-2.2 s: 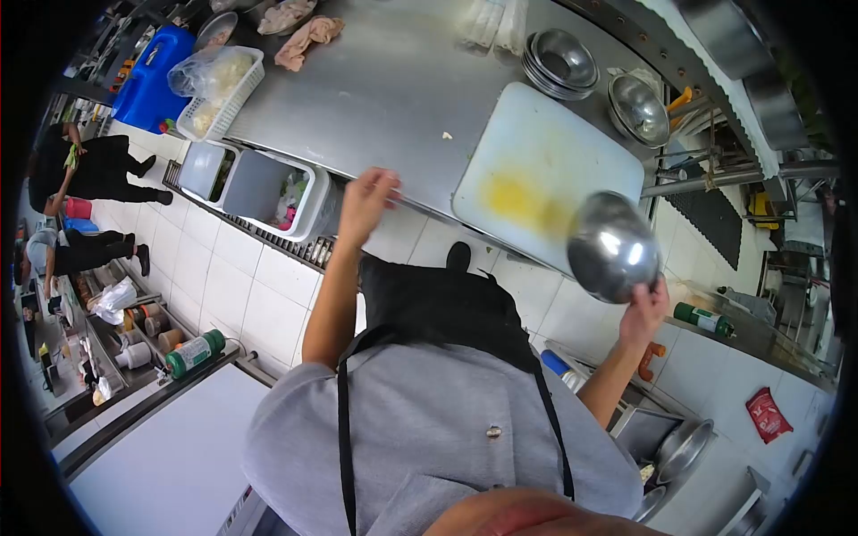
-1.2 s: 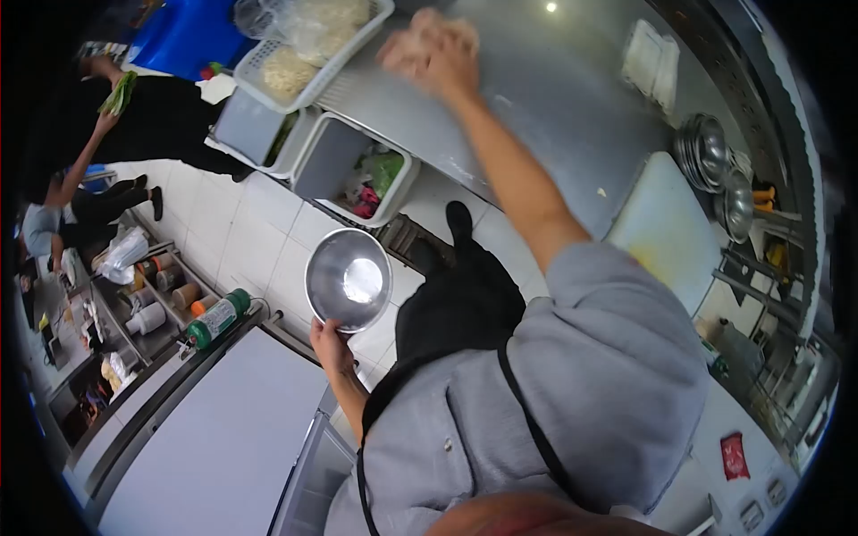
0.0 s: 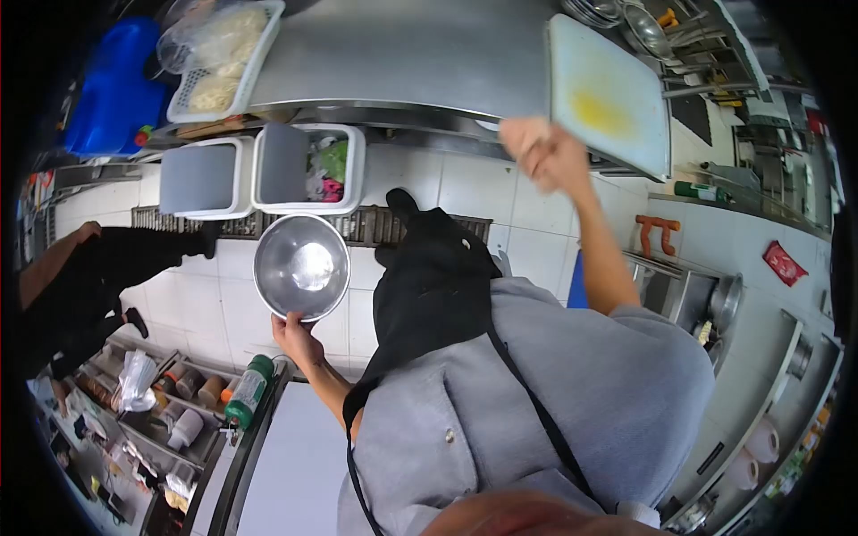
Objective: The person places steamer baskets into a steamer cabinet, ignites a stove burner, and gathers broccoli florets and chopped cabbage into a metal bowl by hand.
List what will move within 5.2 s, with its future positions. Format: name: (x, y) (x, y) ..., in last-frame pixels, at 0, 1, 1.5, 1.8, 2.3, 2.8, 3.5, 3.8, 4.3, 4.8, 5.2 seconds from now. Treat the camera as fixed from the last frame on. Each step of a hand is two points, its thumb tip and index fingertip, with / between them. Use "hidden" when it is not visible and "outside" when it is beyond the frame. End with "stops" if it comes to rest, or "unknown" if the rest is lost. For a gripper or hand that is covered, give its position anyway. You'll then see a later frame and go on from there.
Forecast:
stainless steel bowl: (302, 267) (235, 292) (168, 341) (125, 356) (107, 349) (72, 316) (83, 343) (73, 326) (62, 296) (51, 286) (47, 272)
pink cleaning cloth: (531, 147) (305, 81) (318, 38) (318, 38) hidden hidden hidden hidden hidden hidden hidden
left hand: (296, 311)/(290, 304) (240, 329)/(238, 327) (172, 365)/(165, 365) (136, 376)/(130, 375) (116, 370)/(111, 368) (75, 333)/(72, 329) (88, 356)/(89, 359) (75, 336)/(74, 337) (64, 304)/(66, 303) (53, 294)/(53, 296) (47, 280)/(47, 283)
right hand: (536, 146)/(538, 131) (310, 91)/(304, 67) (213, 184)/(208, 162) (156, 240)/(150, 225) (82, 306)/(80, 302) (70, 304)/(73, 302) (53, 322)/(51, 318) (40, 310)/(39, 305) unknown

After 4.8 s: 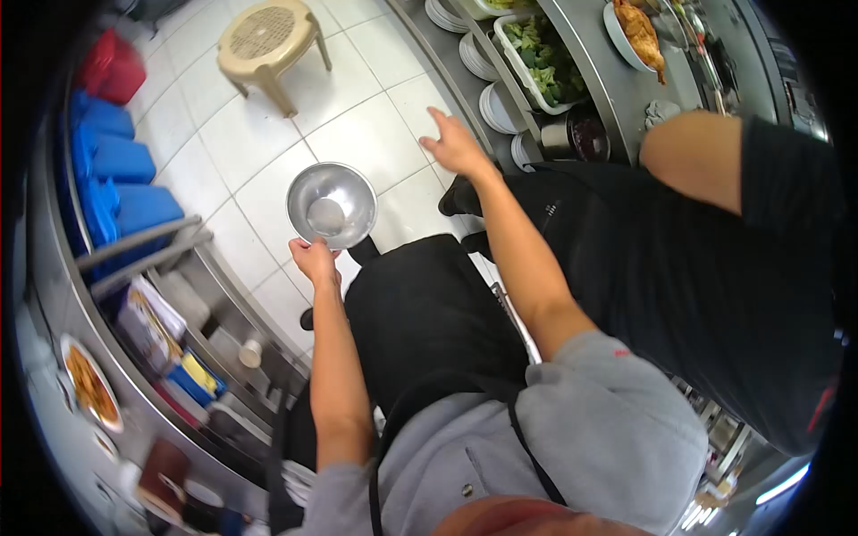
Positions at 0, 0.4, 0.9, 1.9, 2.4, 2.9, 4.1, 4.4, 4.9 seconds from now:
stainless steel bowl: (331, 206) (325, 115) (431, 27) (439, 30) (448, 34) (447, 44) (445, 52) (439, 62) (457, 55)
small handful of broccoli florets: hidden hidden (452, 21) (444, 25) (450, 29) (448, 40) (444, 48) (437, 58) (452, 50)
left hand: (321, 241)/(310, 242) (305, 138)/(292, 136) (406, 34)/(398, 30) (410, 35)/(403, 29) (421, 37)/(415, 32) (420, 45)/(417, 41) (415, 53)/(410, 48) (410, 65)/(404, 59) (427, 60)/(420, 54)
right hand: (423, 144)/(431, 109) (525, 23)/(540, 14) (472, 14)/(481, 14) (488, 14)/(488, 24) (518, 26)/(533, 22) (532, 49)/(545, 47) (543, 63)/(552, 61) (537, 57)/(544, 46) (545, 52)/(551, 47)

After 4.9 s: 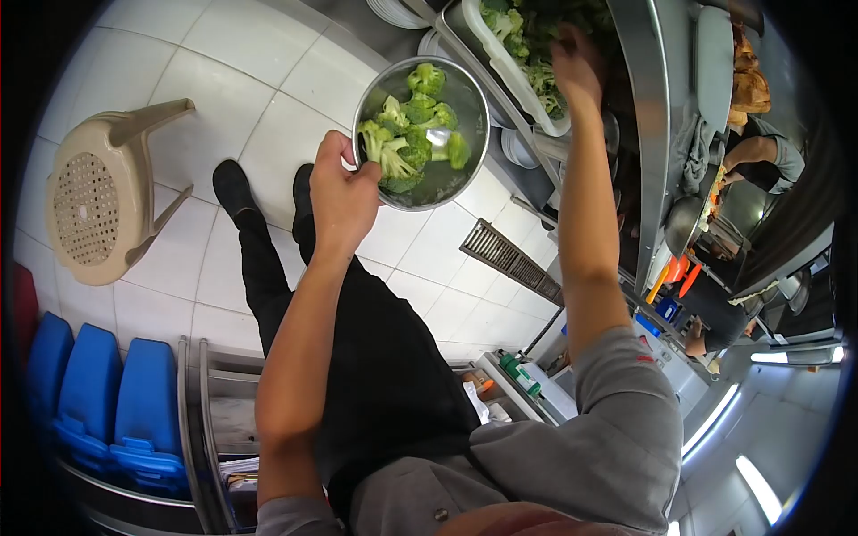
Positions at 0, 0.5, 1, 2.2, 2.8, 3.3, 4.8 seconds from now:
stainless steel bowl: (421, 133) (399, 140) (392, 146) (371, 136) (372, 134) (382, 122) (252, 111)
small handful of broccoli florets: (406, 121) (385, 129) (380, 136) (358, 128) (359, 127) (365, 114) (239, 108)
large handful of broccoli florets: hidden hidden hidden hidden (608, 32) (497, 84) (270, 110)
left hand: (370, 166)/(351, 163) (354, 176)/(337, 174) (348, 186)/(332, 182) (334, 179)/(315, 178) (334, 175)/(317, 174) (340, 165)/(322, 163) (212, 177)/(191, 180)
right hand: (555, 39)/(562, 26) (603, 55)/(602, 44) (591, 81)/(606, 68) outside (605, 25)/(612, 20) (498, 79)/(482, 54) outside

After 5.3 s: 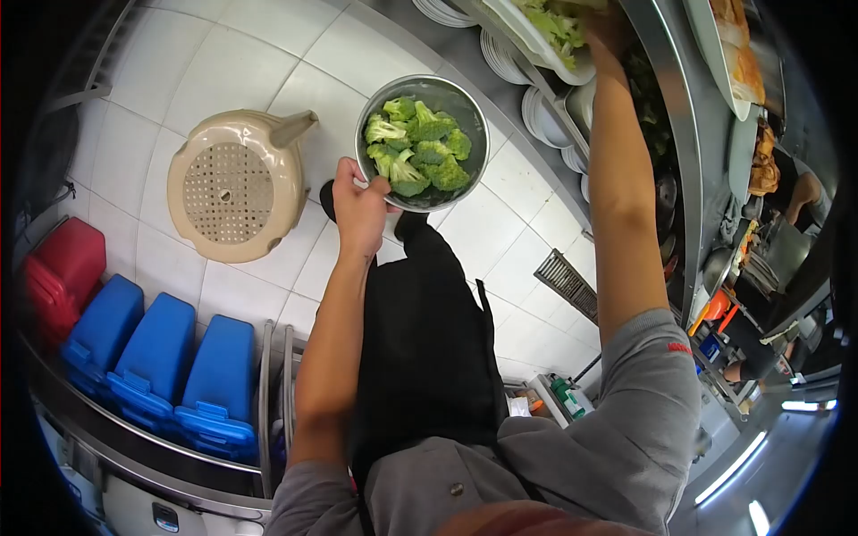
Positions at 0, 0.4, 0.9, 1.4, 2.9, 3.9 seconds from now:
stainless steel bowl: (422, 142) (466, 111) (483, 113) (498, 118) (467, 104) (469, 91)
small handful of broccoli florets: (412, 141) (456, 109) (473, 113) hidden hidden hidden
large handful of broccoli florets: (436, 147) (478, 116) (496, 119) hidden hidden hidden
handful of chopped cabbage: hidden hidden hidden (481, 94) (455, 99) (449, 101)
left hand: (384, 179)/(373, 174) (431, 143)/(419, 137) (454, 144)/(441, 140) (465, 147)/(449, 144) (422, 134)/(412, 130) (431, 120)/(419, 119)
right hand: (572, 8)/(586, 8) (548, 20)/(559, 12) (598, 6)/outside (466, 125)/(478, 102) outside (486, 104)/(495, 69)

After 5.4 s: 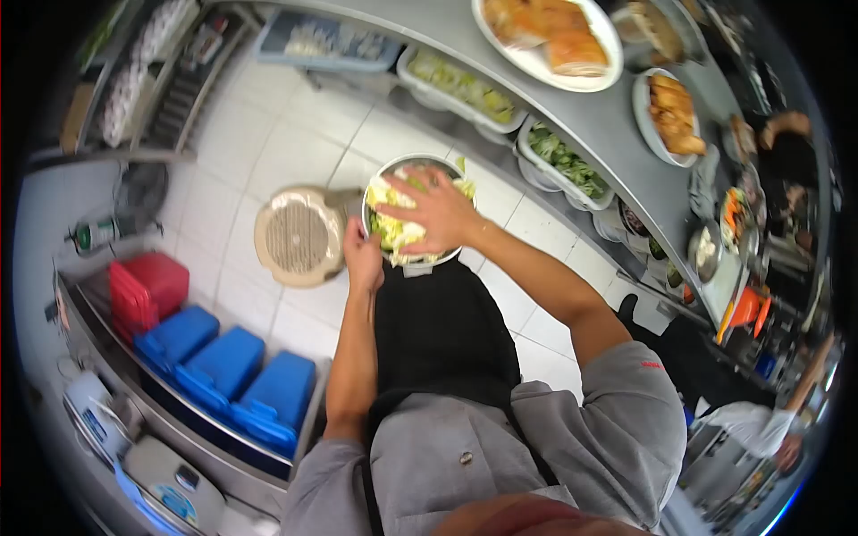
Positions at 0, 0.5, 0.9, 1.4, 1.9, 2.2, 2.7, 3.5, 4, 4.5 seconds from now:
stainless steel bowl: (417, 210) (437, 295) (508, 305) (657, 289) (702, 337) (698, 369) (702, 404) (727, 409) (742, 397) (756, 372)
handful of chopped cabbage: (395, 222) (410, 289) (483, 305) (649, 286) (700, 333) (699, 364) (702, 401) (726, 407) (742, 396) (756, 371)
handful of chopped cabbage: (426, 194) (455, 279) (516, 290) (668, 280) (707, 338) (700, 372) (703, 406) (727, 411) (743, 400) (756, 374)
left hand: (380, 234)/(370, 234) (390, 297)/(385, 293) (459, 295)/(455, 292) (637, 281)/(640, 275) (703, 316)/(709, 313) (705, 354)/(708, 352) (705, 390)/(708, 388) (732, 401)/(731, 400) stops
right hand: (406, 250)/(380, 209) (413, 340)/(407, 291) (532, 353)/(547, 339) (698, 353)/(707, 346) (708, 399)/(713, 395) (692, 424)/(694, 421) (691, 421)/(689, 422) (720, 419)/(720, 418) (738, 405)/(737, 405) (752, 378)/(751, 378)

